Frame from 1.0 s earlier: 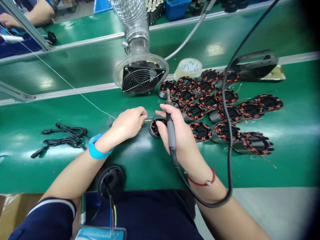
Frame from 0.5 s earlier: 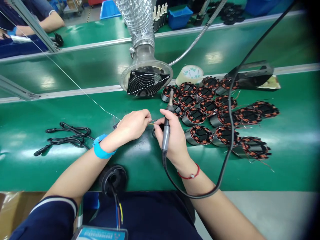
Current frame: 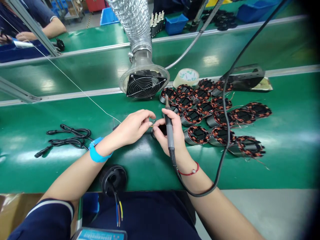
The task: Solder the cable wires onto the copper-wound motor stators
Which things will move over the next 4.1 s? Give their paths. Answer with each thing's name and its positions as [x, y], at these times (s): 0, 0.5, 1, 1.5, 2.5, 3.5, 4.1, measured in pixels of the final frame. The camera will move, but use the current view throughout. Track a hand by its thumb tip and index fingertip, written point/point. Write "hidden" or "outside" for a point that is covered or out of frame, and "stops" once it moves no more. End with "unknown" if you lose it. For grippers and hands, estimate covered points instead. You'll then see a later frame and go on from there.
soldering iron: [170, 132] [173, 133] [172, 134] [198, 167] [196, 166] [164, 142] [171, 141]
thin solder wire: [80, 90] [83, 86] [84, 85] [91, 91] [94, 96] [88, 93] [91, 89]
left hand: [149, 123]/[155, 121] [153, 126]/[151, 127] [147, 125]/[149, 128] [146, 128]/[148, 134] [147, 127]/[148, 133] [144, 126]/[147, 131] [148, 131]/[150, 135]
right hand: [154, 128]/[162, 111] [156, 127]/[162, 112] [156, 127]/[163, 113] [174, 152]/[181, 145] [174, 152]/[179, 145] [155, 134]/[152, 121] [156, 133]/[160, 117]

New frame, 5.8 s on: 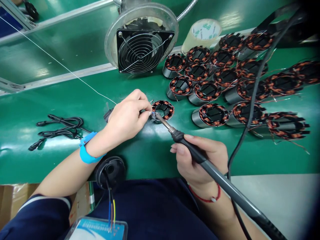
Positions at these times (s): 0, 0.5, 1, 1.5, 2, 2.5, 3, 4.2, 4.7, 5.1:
soldering iron: [207, 165] [208, 164] [210, 164] [211, 138] [173, 123] [168, 120] [169, 122] [174, 121] [163, 122] [172, 120]
copper-wound stator: [162, 111] [162, 111] [162, 111] [161, 111] [158, 111] [155, 112] [155, 117] [158, 118] [155, 113] [139, 111]
black motor cap with cable: [108, 116] [108, 116] [108, 116] [108, 115] [108, 116] [112, 128] [120, 123] [115, 119] [116, 126] [105, 114]
thin solder wire: [75, 75] [75, 75] [72, 75] [68, 73] [57, 68] [42, 66] stops
left hand: [146, 111]/[150, 117] [146, 111]/[151, 115] [145, 110]/[150, 115] [145, 110]/[149, 113] [145, 110]/[149, 115] [134, 114]/[133, 117] [148, 106]/[143, 110] [141, 112]/[134, 113] [151, 113]/[142, 118] [127, 92]/[124, 98]
right hand: [173, 145]/[181, 139] [177, 141]/[183, 131] [176, 145]/[185, 133] [180, 113]/[175, 96] [162, 117]/[160, 99] [163, 117]/[153, 98] [164, 120]/[156, 100] [166, 117]/[162, 98] [150, 120]/[151, 101] [158, 116]/[160, 99]

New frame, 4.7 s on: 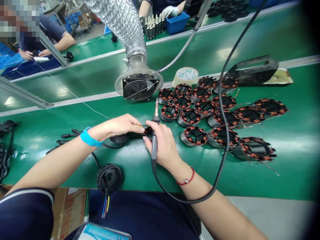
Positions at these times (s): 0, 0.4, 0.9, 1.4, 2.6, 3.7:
soldering iron: [155, 139] [161, 138] [162, 139] [162, 139] [155, 146] [154, 150]
copper-wound stator: [148, 131] [139, 129] [116, 101] stops
copper-wound stator: [169, 113] [169, 113] [169, 113] [169, 113] [144, 140] [144, 142]
black motor cap with cable: [119, 139] [112, 129] [101, 115] [103, 115] [101, 112] [101, 112]
left hand: [145, 131]/[139, 134] [129, 114]/[127, 118] [95, 116]/[98, 110] [107, 97]/[106, 97] [137, 129]/[136, 135] [138, 133]/[135, 142]
right hand: [146, 137]/[146, 122] [151, 134]/[152, 122] [155, 134]/[152, 124] [158, 132]/[152, 124] [147, 147]/[142, 132] [143, 149]/[144, 132]

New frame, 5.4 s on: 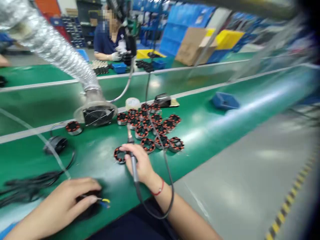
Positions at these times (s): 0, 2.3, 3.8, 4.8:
soldering iron: [134, 162] [113, 178] [136, 170] [134, 171]
black motor cap with cable: [88, 204] [86, 198] [90, 186] [90, 185]
left hand: [87, 204]/[94, 197] [92, 173]/[88, 186] [101, 160]/[102, 162] [102, 158]/[103, 161]
right hand: [122, 159]/[115, 150] [97, 178]/[100, 156] [125, 168]/[124, 160] [123, 170]/[122, 161]

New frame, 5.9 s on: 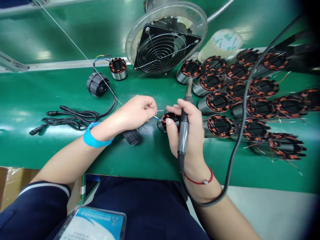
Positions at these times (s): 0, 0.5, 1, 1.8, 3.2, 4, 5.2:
soldering iron: [183, 130] [176, 132] [191, 132] [212, 145] [208, 157] [186, 136] [185, 134]
thin solder wire: [85, 57] [77, 55] [78, 49] [88, 55] [93, 61] [79, 52] [80, 53]
left hand: [151, 114]/[153, 117] [151, 111]/[152, 113] [160, 120]/[159, 123] [151, 118]/[151, 122] [153, 116]/[152, 122] [157, 116]/[157, 120] [154, 118]/[155, 125]
right hand: [166, 121]/[176, 102] [160, 124]/[167, 104] [165, 121]/[182, 101] [188, 123]/[196, 104] [182, 140]/[197, 124] [167, 123]/[179, 104] [171, 120]/[176, 104]

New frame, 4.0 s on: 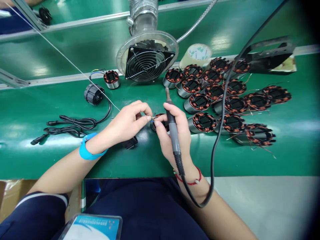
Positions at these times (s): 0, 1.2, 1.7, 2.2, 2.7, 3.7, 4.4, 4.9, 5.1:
soldering iron: [173, 132] [173, 132] [206, 165] [206, 167] [206, 167] [202, 149] [173, 129] [172, 128] [172, 126]
black motor cap with cable: [130, 143] [131, 142] [133, 143] [134, 143] [133, 143] [133, 143] [130, 141] [129, 135] [128, 132]
thin solder wire: [80, 71] [81, 71] [89, 76] [93, 79] [93, 79] [90, 78] [82, 78] [67, 65] [66, 47]
left hand: [147, 117]/[148, 121] [146, 120]/[147, 126] [148, 121]/[149, 126] [150, 122]/[150, 128] [149, 121]/[151, 127] [151, 121]/[151, 125] [143, 120]/[147, 116] [144, 118]/[143, 121] [147, 117]/[144, 124]
right hand: [157, 123]/[164, 106] [160, 120]/[162, 106] [178, 148]/[189, 139] [178, 151]/[183, 143] [179, 151]/[185, 143] [180, 130]/[182, 113] [160, 122]/[161, 104] [164, 122]/[160, 105] [165, 122]/[162, 105]

